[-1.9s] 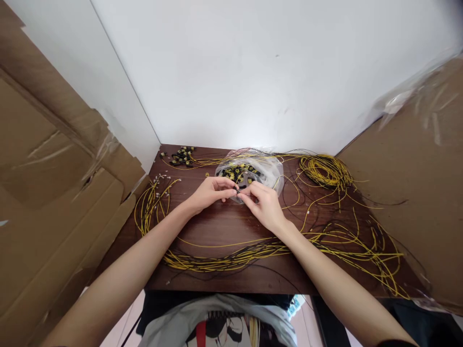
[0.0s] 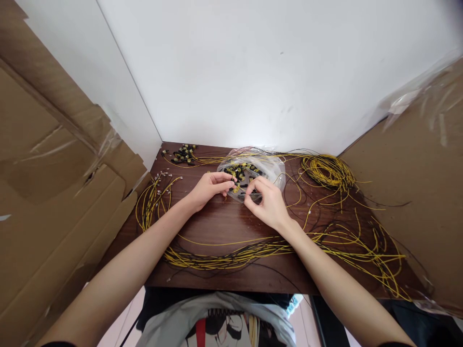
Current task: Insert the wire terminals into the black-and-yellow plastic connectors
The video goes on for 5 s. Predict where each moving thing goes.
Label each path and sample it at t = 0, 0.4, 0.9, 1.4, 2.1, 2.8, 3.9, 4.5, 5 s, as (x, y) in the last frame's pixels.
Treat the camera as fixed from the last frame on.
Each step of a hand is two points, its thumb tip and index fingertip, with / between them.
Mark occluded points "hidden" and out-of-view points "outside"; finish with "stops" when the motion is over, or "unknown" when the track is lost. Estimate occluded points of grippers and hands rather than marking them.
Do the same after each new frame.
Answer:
small black-and-yellow connector: (234, 184) (234, 183) (231, 180) (239, 188) (241, 189) (252, 176) (251, 180) (247, 183) (246, 184)
left hand: (236, 185)/(237, 182) (235, 183)/(236, 180) (234, 180)/(234, 178) (241, 193)/(242, 190) (243, 192)/(244, 190) (306, 248)/(335, 253) unknown
right hand: (249, 195)/(249, 197) (247, 192)/(244, 193) (245, 198)/(244, 202) (246, 192)/(244, 192) (245, 190)/(245, 193) (253, 180)/(256, 180) (251, 183)/(253, 182) (247, 187)/(250, 185) unknown

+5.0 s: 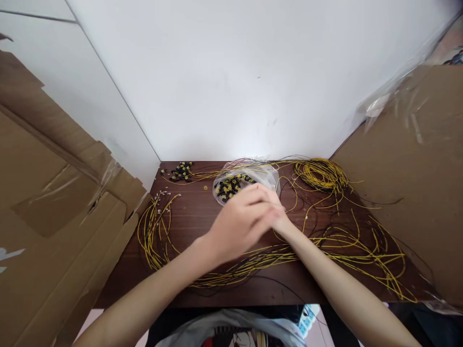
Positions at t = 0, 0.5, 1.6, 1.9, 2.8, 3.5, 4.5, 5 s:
left hand: (281, 210)/(287, 212) (229, 200)/(237, 198) (235, 200)/(239, 197) (236, 201)/(241, 198) (237, 202)/(243, 200) (238, 205)/(245, 202) (238, 203)/(242, 198) (238, 203)/(243, 198)

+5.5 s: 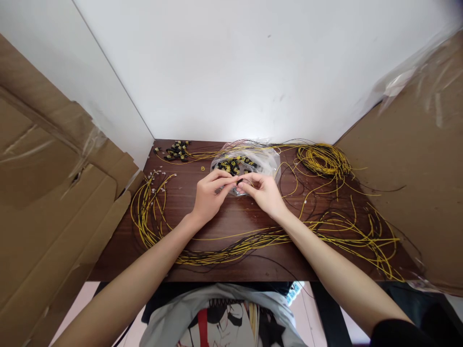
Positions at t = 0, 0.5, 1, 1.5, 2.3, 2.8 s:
left hand: (234, 184)/(241, 180) (234, 184)/(240, 182) (234, 182)/(241, 175) (233, 184)/(242, 174) (237, 184)/(233, 172) (236, 184)/(234, 178)

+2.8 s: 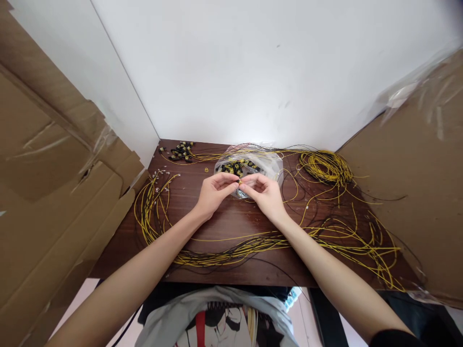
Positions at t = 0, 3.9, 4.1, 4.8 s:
small black-and-yellow connector: (239, 182) (238, 173) (238, 174) (240, 180)
yellow wire with terminal: (297, 189) (282, 202) (277, 205) (299, 189)
black wire with terminal: hidden (305, 215) (301, 219) (307, 193)

